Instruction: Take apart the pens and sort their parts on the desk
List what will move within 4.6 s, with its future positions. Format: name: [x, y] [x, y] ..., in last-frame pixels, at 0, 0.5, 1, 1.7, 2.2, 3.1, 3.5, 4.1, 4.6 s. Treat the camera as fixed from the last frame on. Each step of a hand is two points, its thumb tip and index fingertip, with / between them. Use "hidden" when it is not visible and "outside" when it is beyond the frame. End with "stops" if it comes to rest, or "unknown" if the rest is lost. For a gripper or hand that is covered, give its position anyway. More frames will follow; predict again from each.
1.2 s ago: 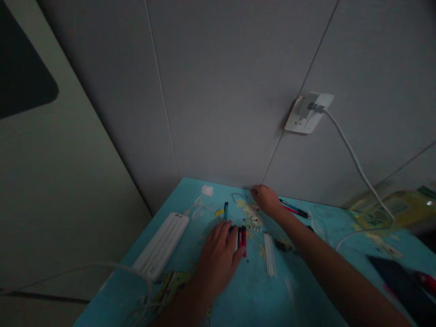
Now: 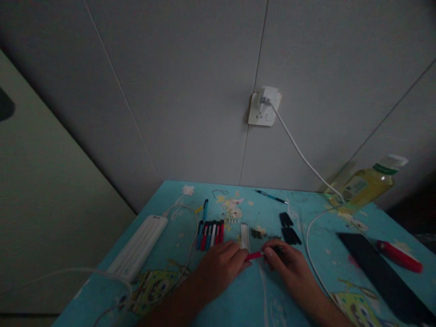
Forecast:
red pen (red barrel): [256, 255] [251, 254] [251, 257] [252, 252] [251, 262] [248, 266] [254, 255] [254, 260] [254, 260]
black pen grip section: [247, 214] [237, 247] [238, 246] hidden hidden hidden hidden hidden hidden
left hand: [249, 265]/[246, 259] [232, 245]/[238, 246] [233, 238]/[237, 241] [242, 258]/[243, 250] [244, 269]/[242, 269] [244, 270]/[238, 270] [244, 262]/[247, 256] [244, 267]/[239, 268] [242, 267]/[239, 266]
right hand: [265, 249]/[262, 253] [260, 258]/[256, 267] [257, 260]/[253, 280] [261, 256]/[257, 262] [257, 263]/[256, 271] [253, 271]/[247, 271] [263, 250]/[261, 262] [263, 262]/[256, 264] [258, 268]/[257, 263]

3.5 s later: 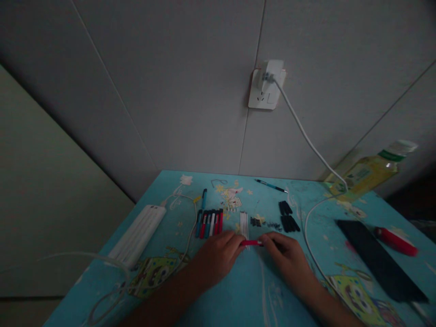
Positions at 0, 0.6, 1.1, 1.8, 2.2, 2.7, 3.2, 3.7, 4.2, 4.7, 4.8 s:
red pen (red barrel): [253, 243] [253, 247] [254, 247] [252, 246] [252, 247] [254, 247] [255, 243] [267, 235] [270, 236] [272, 229] [271, 229]
white ink refill: hidden hidden hidden hidden hidden hidden hidden [250, 235] [245, 227] stops
left hand: [243, 249]/[246, 243] [243, 253]/[238, 254] [241, 253]/[238, 252] [242, 250]/[239, 246] [242, 249]/[239, 247] [243, 248]/[241, 245] [238, 247]/[243, 243] [228, 241]/[244, 231] [229, 237]/[238, 227] stops
right hand: [262, 237]/[260, 249] [262, 249]/[255, 251] [257, 254]/[256, 249] [255, 250]/[254, 250] [254, 252]/[251, 250] [255, 250]/[254, 251] [256, 247]/[256, 248] [270, 234]/[265, 236] [272, 236]/[272, 240] [274, 231]/[270, 229] [275, 230]/[270, 227]

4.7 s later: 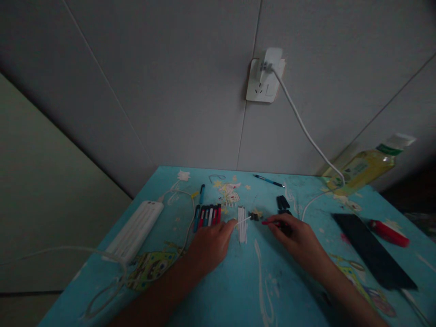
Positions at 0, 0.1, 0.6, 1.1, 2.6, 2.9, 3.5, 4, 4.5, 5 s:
red pen (red barrel): [269, 223] [268, 223] [260, 227] [216, 184] [206, 194] stops
white ink refill: [243, 221] [243, 221] [245, 224] [264, 257] [263, 261] stops
left hand: [228, 232]/[236, 222] [228, 232]/[236, 222] [233, 237]/[240, 229] [244, 265]/[248, 258] [243, 263]/[248, 260] [243, 264]/[248, 262] [241, 266]/[249, 261] [241, 264]/[248, 262] [242, 264]/[248, 261] [243, 267]/[249, 262]
right hand: [271, 225]/[267, 223] [272, 224]/[267, 221] [264, 226]/[260, 227] [213, 183]/[223, 187] [252, 228]/[250, 230] [253, 225]/[252, 226] [241, 198]/[238, 198] [239, 202]/[238, 203] [241, 202]/[237, 200] [213, 191]/[208, 191]

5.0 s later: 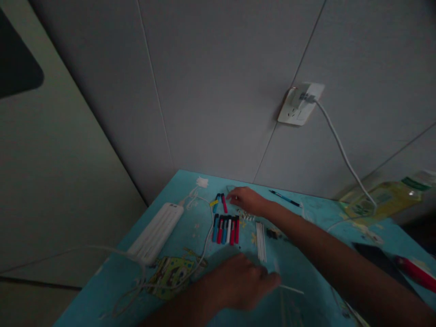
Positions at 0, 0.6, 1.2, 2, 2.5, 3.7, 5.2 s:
white ink refill: [289, 288] [284, 286] [284, 286] [283, 286] [264, 236] [271, 241] [272, 240]
black pen grip section: hidden hidden hidden hidden [257, 243] [259, 254] [265, 254]
left hand: [265, 289]/[271, 284] [265, 287]/[270, 282] [264, 286]/[268, 281] [263, 286]/[269, 280] [259, 248]/[261, 242] [258, 258]/[262, 253] [260, 261]/[263, 255]
right hand: [233, 202]/[228, 201] [218, 206]/[217, 203] [222, 204]/[219, 204] [221, 204]/[222, 199] [285, 228]/[279, 228] [271, 257]/[264, 245] [271, 262]/[264, 251]

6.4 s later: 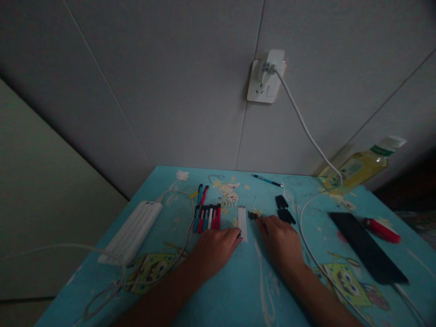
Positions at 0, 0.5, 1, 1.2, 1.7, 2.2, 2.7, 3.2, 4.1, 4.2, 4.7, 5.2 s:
left hand: [240, 241]/[240, 235] [241, 241]/[241, 236] [242, 242]/[241, 237] [242, 242]/[241, 237] [241, 243]/[242, 236] [239, 242]/[240, 239] [241, 239]/[244, 229] [242, 238]/[239, 227] [239, 237]/[243, 233] [239, 237]/[243, 234] [237, 236]/[244, 230] [236, 230]/[244, 231]
right hand: [262, 222]/[262, 225] [265, 222]/[263, 223] [265, 224]/[264, 225] [265, 224]/[266, 228] [266, 227]/[263, 228] [247, 237]/[242, 231] [247, 232]/[243, 229] [242, 241]/[239, 245] [251, 231]/[253, 248] [250, 233]/[252, 249] [251, 236]/[244, 229] [256, 237]/[245, 231]

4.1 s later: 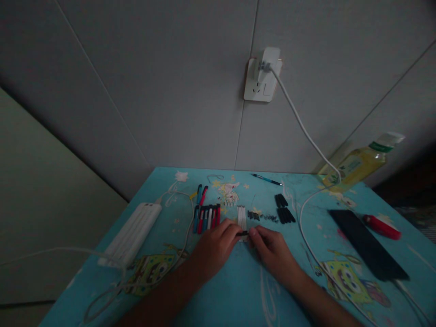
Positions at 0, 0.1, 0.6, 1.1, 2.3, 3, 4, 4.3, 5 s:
blue pen with black grip: [267, 179] [267, 179] [267, 179] [267, 179] [267, 179] [267, 179] [267, 179] [267, 179] [239, 223]
black pen grip section: [243, 233] [242, 234] [243, 231] [242, 233] [247, 239] [254, 244] hidden hidden hidden
left hand: [239, 237]/[243, 233] [239, 237]/[243, 233] [237, 236]/[243, 229] [236, 230]/[244, 230] [242, 235]/[247, 238] [251, 247]/[252, 243] [244, 247]/[248, 251] [245, 249]/[249, 252] [242, 245]/[254, 236]
right hand: [250, 231]/[252, 248] [249, 232]/[252, 248] [251, 235]/[243, 228] [255, 236]/[244, 230] [282, 230]/[278, 220] [271, 251]/[264, 238] [278, 202]/[283, 207] [274, 181]/[273, 180] [255, 227]/[247, 225]

